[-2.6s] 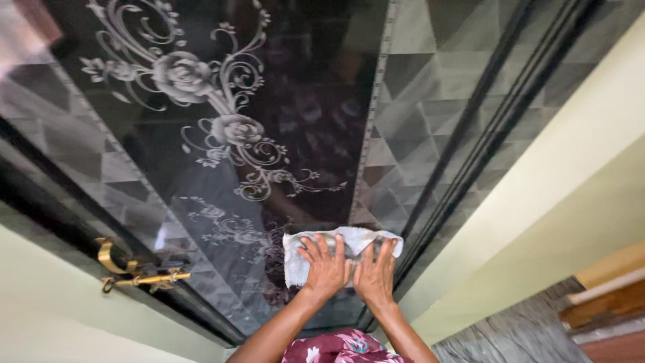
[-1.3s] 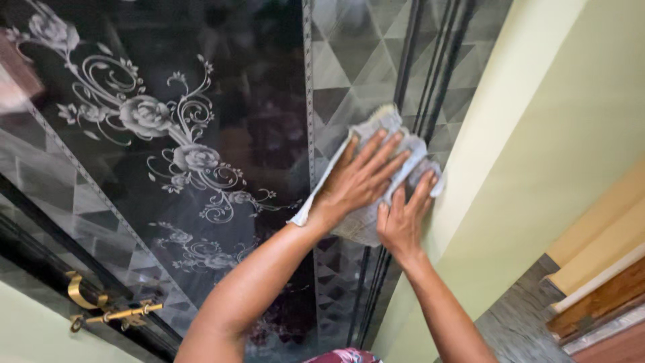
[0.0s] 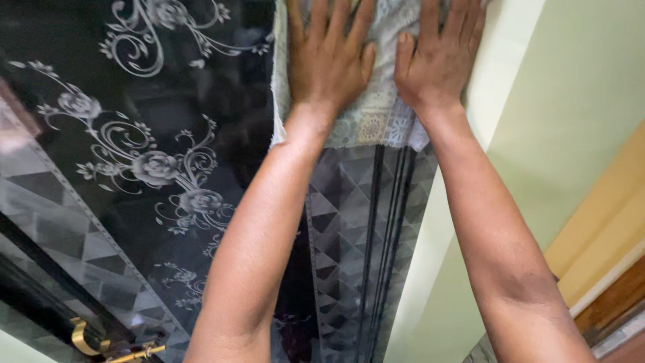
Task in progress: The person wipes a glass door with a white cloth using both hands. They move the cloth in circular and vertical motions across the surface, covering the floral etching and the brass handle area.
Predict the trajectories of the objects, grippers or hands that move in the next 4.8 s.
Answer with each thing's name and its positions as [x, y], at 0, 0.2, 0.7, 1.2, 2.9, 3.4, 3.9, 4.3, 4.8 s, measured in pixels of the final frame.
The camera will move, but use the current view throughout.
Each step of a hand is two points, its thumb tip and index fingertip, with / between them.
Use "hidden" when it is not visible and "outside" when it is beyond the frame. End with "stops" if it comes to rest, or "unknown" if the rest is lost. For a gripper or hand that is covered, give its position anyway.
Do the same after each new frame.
white patterned cloth: [375, 66] [380, 76] [368, 127] [297, 158] hidden hidden [405, 148] [414, 195] [417, 259]
left hand: [374, 47]/outside [374, 69]/[371, 9] [362, 133]/[365, 83] [305, 163]/[311, 121] unknown
right hand: [402, 37]/outside [401, 54]/[437, 2] [386, 126]/[423, 86] [317, 172]/[334, 135] unknown

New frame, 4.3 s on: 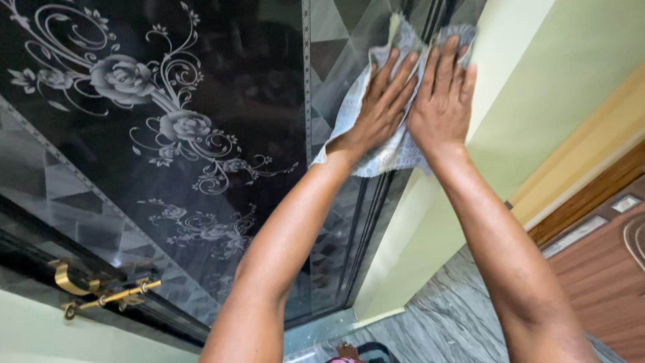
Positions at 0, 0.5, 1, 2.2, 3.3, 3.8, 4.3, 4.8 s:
white patterned cloth: [401, 106] [396, 173] [389, 209] [321, 206] [212, 197] [158, 183] [88, 2] outside
left hand: [404, 109]/[417, 73] [401, 173]/[412, 151] [394, 211]/[402, 196] [324, 200]/[334, 179] [209, 200]/[152, 193] [153, 184]/[87, 177] outside outside
right hand: [423, 84]/[442, 52] [410, 165]/[430, 144] [401, 204]/[414, 187] [323, 237]/[337, 209] [214, 184]/[216, 153] [137, 178]/[99, 148] outside outside

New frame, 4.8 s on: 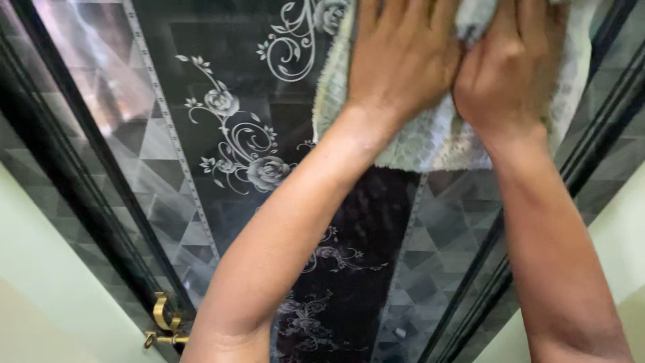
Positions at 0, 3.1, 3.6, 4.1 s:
white patterned cloth: [453, 81] hidden hidden [136, 144]

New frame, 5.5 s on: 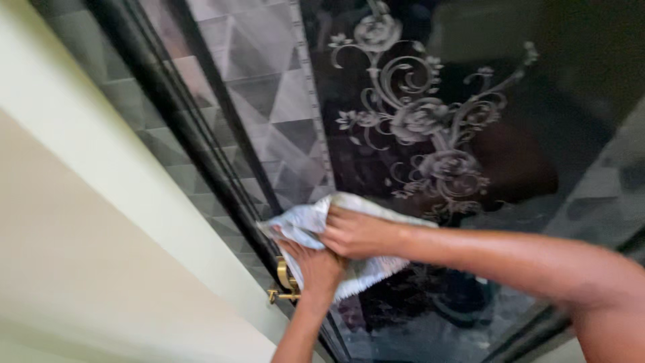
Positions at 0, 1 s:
white patterned cloth: [341, 245] [616, 18]
left hand: [340, 242]/[303, 218] outside
right hand: [334, 245]/[322, 231] outside

